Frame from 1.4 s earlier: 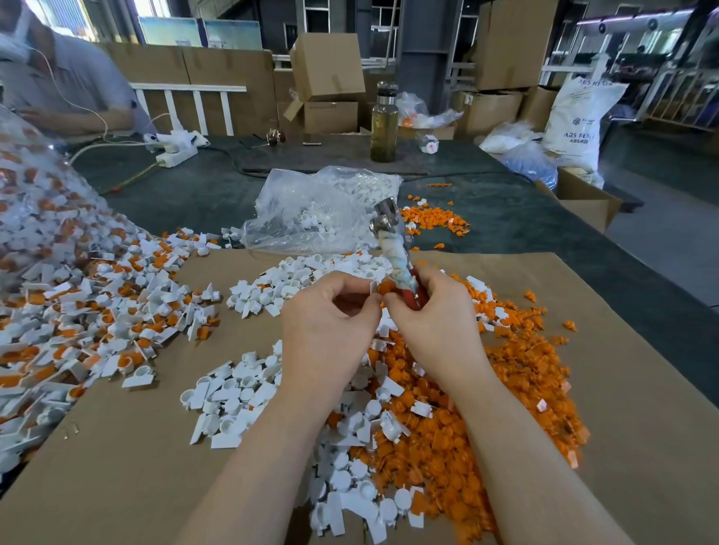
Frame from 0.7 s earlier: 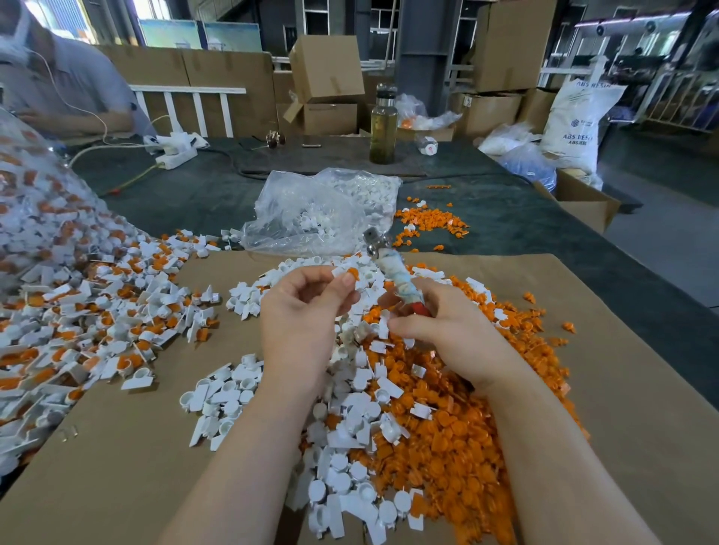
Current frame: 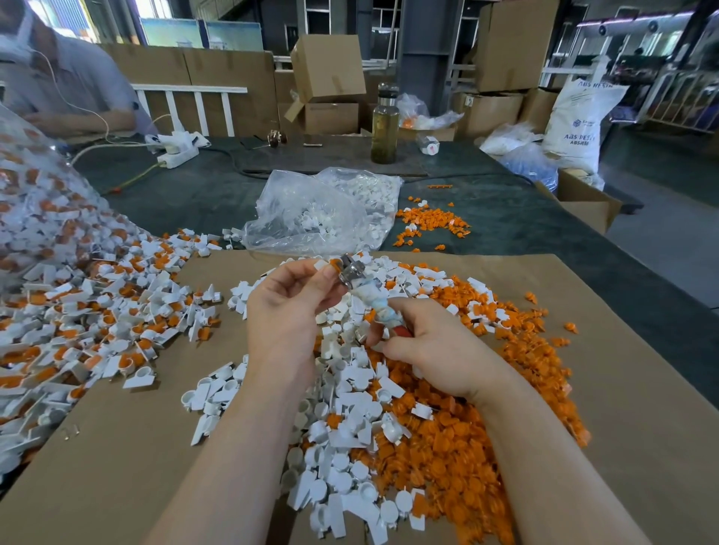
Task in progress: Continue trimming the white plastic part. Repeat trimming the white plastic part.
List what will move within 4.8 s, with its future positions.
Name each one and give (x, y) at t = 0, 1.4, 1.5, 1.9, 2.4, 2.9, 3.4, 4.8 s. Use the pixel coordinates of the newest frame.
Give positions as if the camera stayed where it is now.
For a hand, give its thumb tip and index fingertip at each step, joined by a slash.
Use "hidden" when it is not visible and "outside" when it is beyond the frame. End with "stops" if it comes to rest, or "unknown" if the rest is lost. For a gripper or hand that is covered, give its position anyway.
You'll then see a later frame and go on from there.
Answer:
pliers with taped red handles: (372, 293) (416, 294) (413, 298) (408, 305) (417, 289) (419, 271) (403, 269) (395, 256)
white plastic part: hidden hidden hidden hidden hidden hidden (353, 306) (373, 291)
right hand: (382, 342)/(371, 341) (432, 320)/(438, 321) (428, 321)/(434, 320) (419, 326)/(425, 317) (424, 314)/(428, 316) (426, 309)/(427, 314) (410, 310)/(415, 313) (387, 295)/(391, 289)

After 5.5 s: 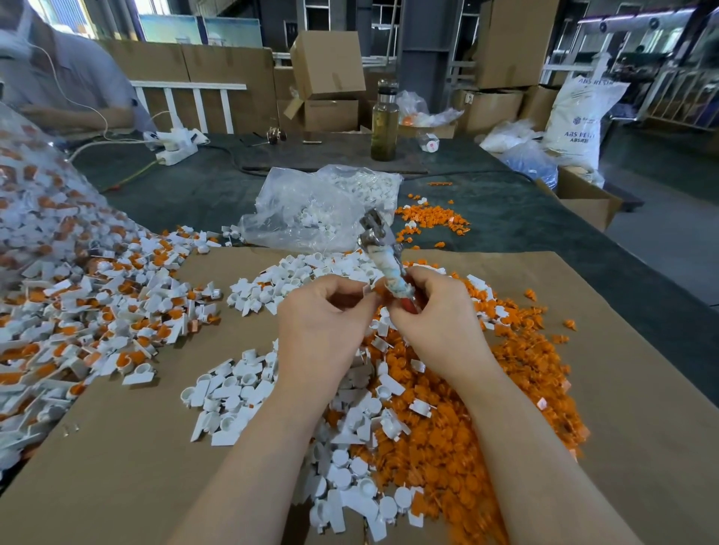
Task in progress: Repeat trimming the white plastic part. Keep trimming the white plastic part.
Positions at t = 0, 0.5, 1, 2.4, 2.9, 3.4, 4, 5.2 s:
pliers with taped red handles: (385, 258) (394, 265) (375, 289) (432, 284) (419, 311) (417, 296) (410, 255) (403, 250)
white plastic part: (370, 287) (342, 269) (330, 262) hidden hidden hidden hidden hidden
white plastic part: hidden hidden hidden hidden hidden (353, 325) (360, 288) (378, 282)
small orange plastic insert: (380, 288) (356, 269) (341, 263) hidden hidden hidden hidden hidden
left hand: (380, 285)/(375, 288) (350, 272)/(348, 271) (338, 265)/(335, 263) unknown
right hand: (389, 297)/(384, 294) (383, 317)/(378, 303) (374, 341)/(368, 329) (439, 311)/(445, 322) (431, 340)/(432, 330) (420, 324)/(429, 323) (392, 290)/(402, 289) (385, 284)/(396, 283)

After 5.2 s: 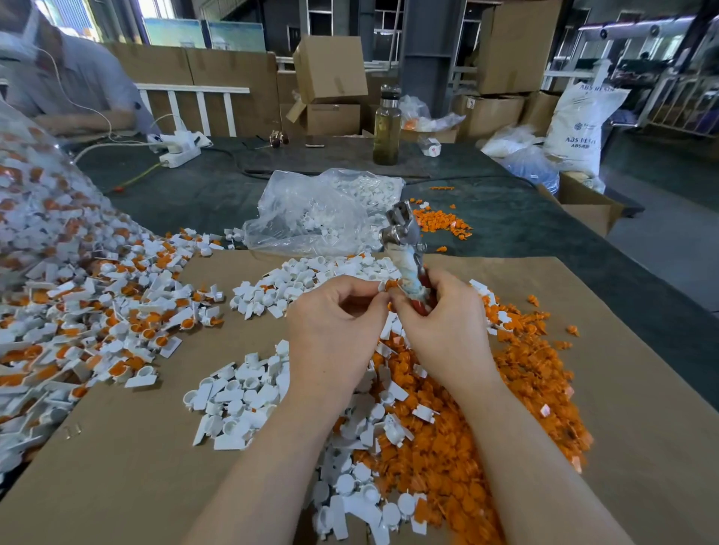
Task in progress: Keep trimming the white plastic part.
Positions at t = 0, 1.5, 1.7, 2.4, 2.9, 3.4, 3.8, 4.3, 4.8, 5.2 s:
pliers with taped red handles: (407, 255) (381, 295) (382, 295) (444, 287) (413, 324) (425, 293) (426, 279) (418, 275) (406, 256) (413, 255)
white plastic part: (382, 287) (337, 268) (338, 267) hidden hidden hidden hidden hidden hidden hidden
small orange plastic insert: (391, 285) (348, 266) (349, 265) hidden hidden hidden hidden hidden hidden hidden
left hand: (388, 290)/(390, 288) (344, 270)/(344, 272) (345, 270)/(345, 271) (177, 298)/(186, 282) (303, 276)/(304, 275) (368, 326)/(360, 319) (356, 315)/(356, 316) (345, 304)/(351, 306) (367, 291)/(360, 288) (380, 290)/(373, 284)
right hand: (389, 288)/(399, 288) (389, 340)/(382, 338) (388, 341)/(382, 336) (446, 315)/(455, 326) (421, 351)/(428, 344) (415, 315)/(437, 317) (407, 306)/(420, 307) (416, 309)/(413, 305) (386, 293)/(398, 288) (392, 289)/(402, 278)

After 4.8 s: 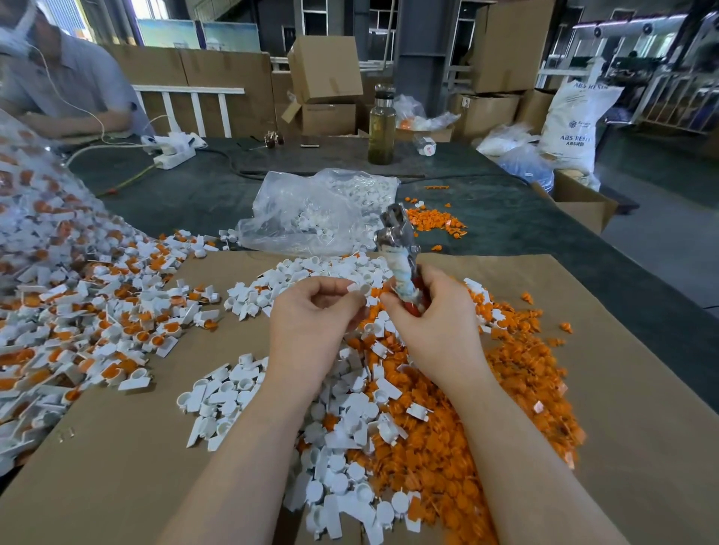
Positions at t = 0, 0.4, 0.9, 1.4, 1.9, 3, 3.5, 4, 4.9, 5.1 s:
pliers with taped red handles: (399, 255) (406, 254) (406, 252) (395, 255) (406, 263) (377, 295) (417, 278) (420, 304) (407, 304) (411, 292)
white plastic part: (356, 287) (368, 284) (373, 287) (375, 287) (349, 277) (332, 269) (194, 282) hidden hidden hidden
small orange plastic insert: (382, 290) (382, 285) (385, 285) (384, 287) (363, 278) (343, 268) (184, 280) hidden hidden hidden
left hand: (361, 291)/(353, 288) (373, 289)/(366, 284) (376, 290)/(378, 281) (379, 292)/(382, 284) (358, 277)/(354, 278) (340, 271)/(340, 270) (195, 285)/(202, 278) (179, 282)/(185, 274) (340, 332)/(334, 323) (355, 322)/(339, 311)
right hand: (380, 292)/(392, 288) (386, 288)/(395, 277) (383, 290)/(396, 283) (385, 293)/(389, 280) (394, 310)/(388, 294) (386, 341)/(377, 340) (416, 311)/(419, 321) (428, 333)/(439, 339) (405, 327)/(421, 331) (414, 318)/(424, 331)

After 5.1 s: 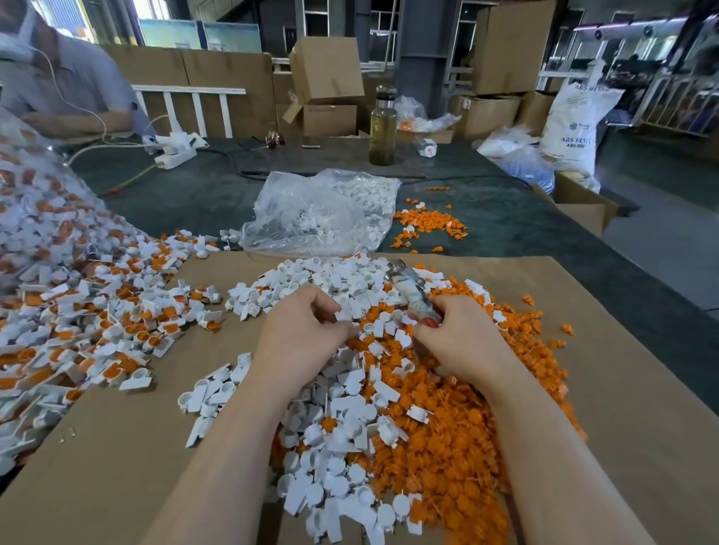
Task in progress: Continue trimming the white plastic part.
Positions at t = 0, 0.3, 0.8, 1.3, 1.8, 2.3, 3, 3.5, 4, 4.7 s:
pliers with taped red handles: (412, 293) (415, 280) (416, 265) (412, 261) (400, 265) (410, 256) (412, 255) (408, 255) (391, 266) (392, 297)
white plastic part: (343, 317) (347, 306) (365, 302) (367, 303) (369, 296) (366, 291) (374, 285) (377, 287) (359, 285) (344, 275)
small orange plastic insert: hidden hidden (403, 297) (402, 296) (385, 298) (384, 288) (387, 284) (388, 285) (370, 285) (356, 274)
left hand: (356, 323)/(340, 312) (358, 307)/(349, 286) (371, 310)/(370, 285) (380, 299)/(374, 301) (376, 297)/(371, 291) (373, 297)/(369, 295) (382, 293)/(376, 288) (385, 289)/(381, 287) (366, 283)/(363, 288) (351, 276)/(350, 277)
right hand: (415, 319)/(425, 332) (406, 303)/(418, 320) (407, 297)/(402, 294) (400, 297)/(400, 289) (382, 297)/(394, 295) (388, 288)/(392, 283) (387, 287)/(398, 285) (385, 289)/(397, 285) (384, 306)/(389, 303) (385, 343)/(387, 331)

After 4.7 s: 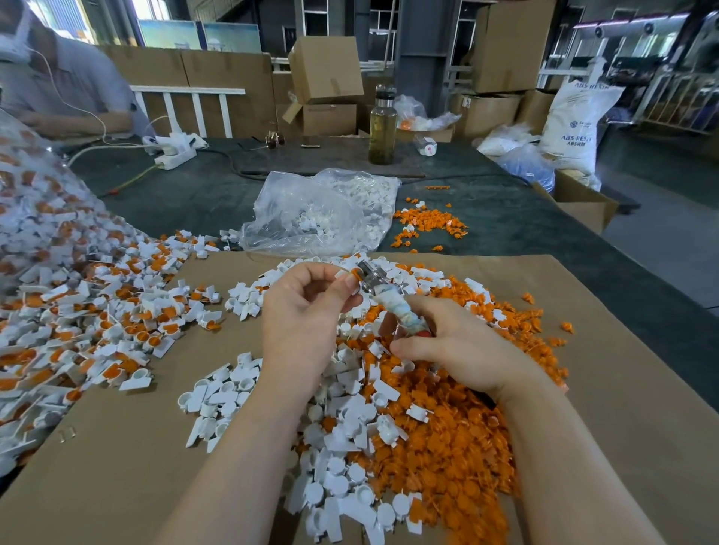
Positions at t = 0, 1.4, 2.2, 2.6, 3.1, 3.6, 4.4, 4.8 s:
pliers with taped red handles: (391, 297) (432, 299) (410, 302) (403, 282) (408, 264) (412, 258) stops
white plastic part: hidden hidden hidden hidden (335, 293) (344, 289) (330, 278) (356, 294)
left hand: (351, 275)/(349, 277) (156, 297)/(158, 286) (358, 325)/(364, 319) (358, 330)/(358, 321) (341, 305)/(360, 277) (349, 290)/(357, 271) (326, 274)/(340, 288) (358, 293)/(349, 306)
right hand: (384, 343)/(386, 330) (441, 327)/(450, 332) (411, 325)/(425, 327) (391, 309)/(407, 313) (387, 296)/(396, 288) (392, 290)/(397, 280) (388, 287)/(394, 276) (382, 290)/(388, 281)

